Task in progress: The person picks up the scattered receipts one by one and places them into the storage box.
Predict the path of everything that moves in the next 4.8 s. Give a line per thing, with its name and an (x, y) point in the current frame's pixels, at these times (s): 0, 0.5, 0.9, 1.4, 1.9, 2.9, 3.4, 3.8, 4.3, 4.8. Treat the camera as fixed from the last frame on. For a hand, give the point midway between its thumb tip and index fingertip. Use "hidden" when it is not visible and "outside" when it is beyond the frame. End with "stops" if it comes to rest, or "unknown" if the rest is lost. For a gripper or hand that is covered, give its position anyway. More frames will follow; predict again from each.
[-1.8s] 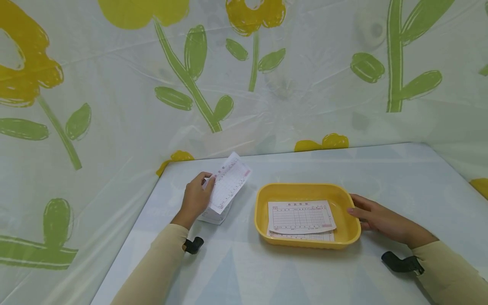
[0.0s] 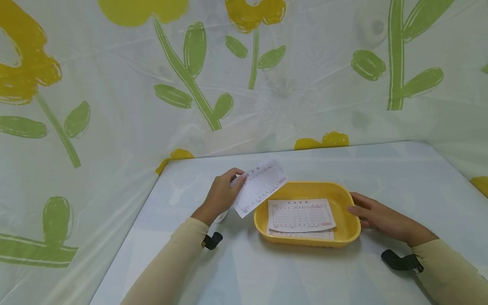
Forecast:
white paper receipt: (260, 188) (272, 191) (280, 192) (291, 199) (296, 206) (298, 209) (297, 210) (301, 214) stops
white paper receipt: (221, 217) (221, 217) (221, 217) (221, 217) (221, 217) (221, 217) (221, 217) (221, 217) (221, 217) (224, 196)
left hand: (245, 178) (259, 180) (266, 180) (278, 187) (285, 194) (286, 202) (285, 204) (276, 192) (228, 186) (218, 196)

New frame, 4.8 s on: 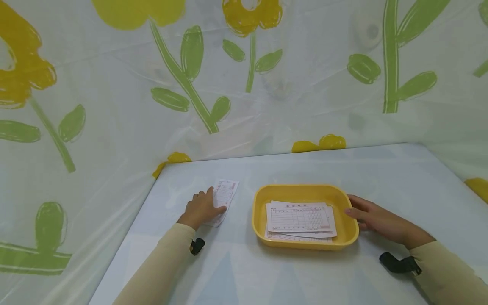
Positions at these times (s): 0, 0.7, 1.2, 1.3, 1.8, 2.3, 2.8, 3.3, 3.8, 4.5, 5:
white paper receipt: (222, 199) (222, 200) (226, 195) (226, 195) (228, 196) (227, 195) (232, 189) (239, 183) (252, 184) (276, 189) (290, 197)
left hand: (216, 199) (216, 200) (216, 197) (216, 196) (215, 190) (214, 186) (219, 180) (226, 175) (238, 175) (262, 180) (279, 186)

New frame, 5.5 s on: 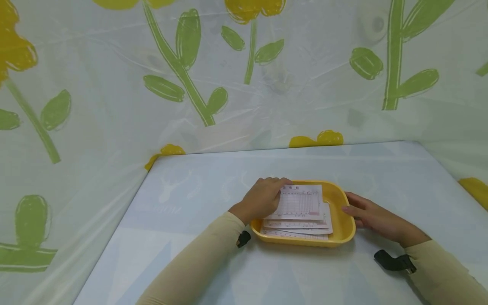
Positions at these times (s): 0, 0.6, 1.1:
left hand: (287, 188) (287, 196) (289, 201)

